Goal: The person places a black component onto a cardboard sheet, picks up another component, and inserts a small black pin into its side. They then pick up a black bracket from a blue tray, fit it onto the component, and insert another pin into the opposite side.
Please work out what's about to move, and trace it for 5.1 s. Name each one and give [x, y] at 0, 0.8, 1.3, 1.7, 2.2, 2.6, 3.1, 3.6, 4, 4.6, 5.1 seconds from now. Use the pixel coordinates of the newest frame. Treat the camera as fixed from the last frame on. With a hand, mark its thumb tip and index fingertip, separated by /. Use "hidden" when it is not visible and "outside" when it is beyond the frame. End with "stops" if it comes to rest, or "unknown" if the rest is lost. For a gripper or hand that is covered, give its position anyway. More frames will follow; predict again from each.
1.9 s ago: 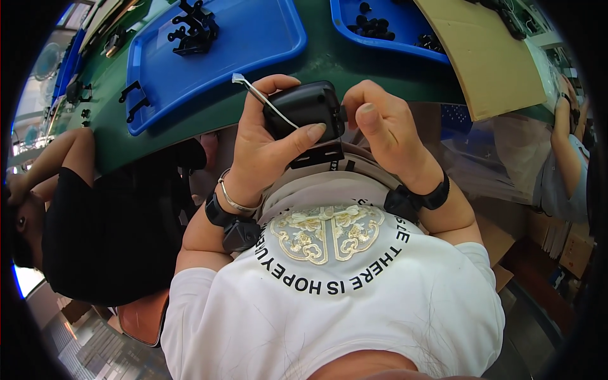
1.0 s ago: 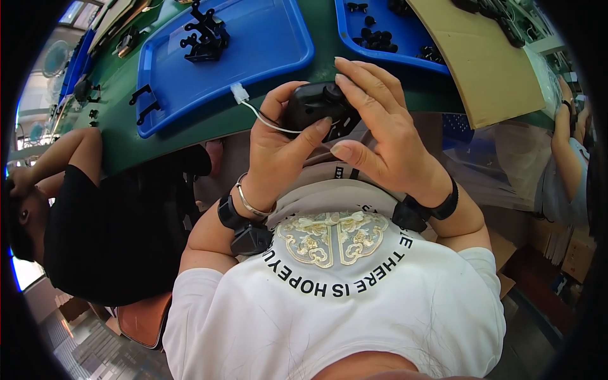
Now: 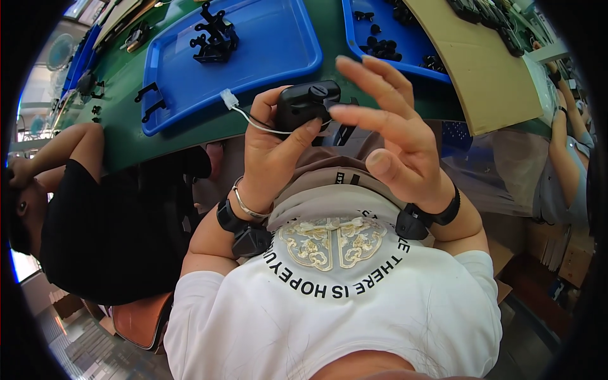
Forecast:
black component with white cable: [306, 106] [316, 115] [315, 115] [322, 117] [317, 111] [313, 110] [328, 123] [333, 132] [334, 134] [329, 129] [328, 129]
black slotted U-shaped bracket: [340, 135] [342, 145] [344, 144] [346, 143] [339, 139] [336, 141] [356, 154] [355, 161] stops
small black knob pin: [318, 91] [333, 102] [336, 103] [337, 103] [333, 94] [329, 92] [345, 105] hidden hidden hidden hidden
left hand: [318, 124]/[299, 89] [327, 136]/[311, 99] [327, 137]/[313, 101] [327, 134]/[314, 95] [331, 129]/[313, 95] [326, 125]/[311, 94] [336, 140]/[326, 102] [341, 148]/[334, 105] [342, 150]/[334, 108] [336, 144]/[325, 109] [336, 146]/[325, 109]
right hand: [346, 142]/[338, 87] [337, 119]/[340, 91] [336, 138]/[332, 122] [361, 123]/[357, 96] [347, 109]/[348, 91] [346, 106]/[346, 91] [348, 111]/[344, 97] [344, 111]/[338, 98] [351, 116]/[344, 107] [353, 121]/[348, 110] [357, 131]/[347, 107]

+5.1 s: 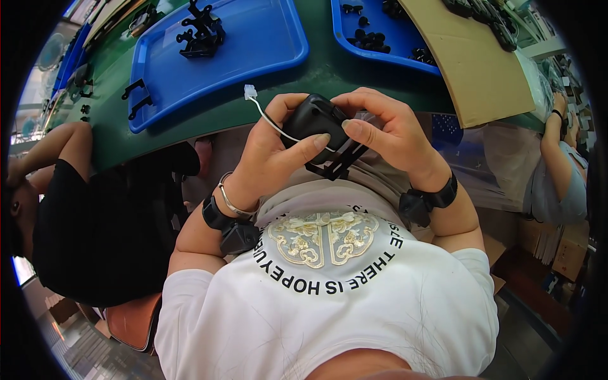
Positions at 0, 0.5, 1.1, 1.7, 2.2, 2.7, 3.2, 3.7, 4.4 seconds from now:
black component with white cable: [316, 124] [317, 122] [323, 126] [313, 105] [325, 148] [312, 127] [306, 128] [311, 129] [307, 120]
black slotted U-shaped bracket: [346, 159] [346, 154] [350, 157] [352, 132] [330, 116] [289, 92] [289, 88] [300, 91] [301, 90]
left hand: [325, 141]/[313, 104] [324, 136]/[314, 101] [333, 143]/[317, 103] [323, 128]/[297, 69] [328, 151]/[327, 99] [295, 109]/[299, 91] [289, 94]/[296, 85] [316, 111]/[302, 85] [320, 122]/[295, 83]
right hand: [347, 126]/[336, 102] [347, 110]/[334, 101] [349, 103]/[336, 103] [350, 102]/[337, 78] [363, 21]/[360, 14] [379, 13]/[371, 3] [345, 129]/[341, 107] [343, 133]/[350, 117] [342, 121]/[349, 115]

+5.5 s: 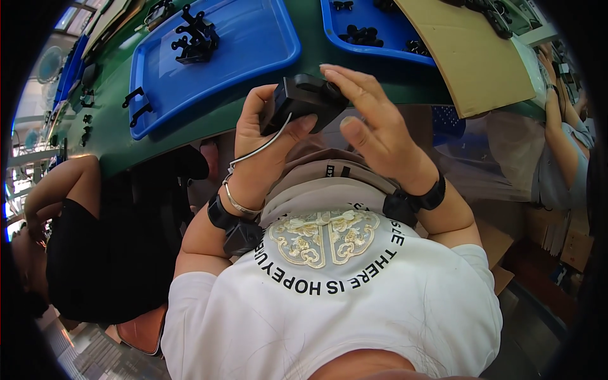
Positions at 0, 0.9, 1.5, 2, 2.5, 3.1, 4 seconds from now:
black component with white cable: [304, 104] [295, 96] [298, 103] [299, 101] [292, 98] [302, 98] [305, 101]
black slotted U-shaped bracket: [277, 103] [265, 94] [268, 102] [272, 98] [267, 97] [273, 90] [282, 89]
small black knob pin: [331, 88] [318, 79] [317, 86] [318, 84] [308, 83] [321, 80] [320, 77]
left hand: [310, 121]/[290, 94] [298, 108]/[281, 89] [300, 109]/[282, 89] [301, 109]/[283, 90] [297, 107]/[282, 91] [304, 108]/[288, 91] [313, 110]/[282, 88]
right hand: [349, 120]/[334, 89] [348, 113]/[336, 71] [349, 138]/[328, 81] [341, 134]/[323, 82] [336, 160]/[313, 107] [339, 140]/[330, 83] [353, 132]/[338, 80]

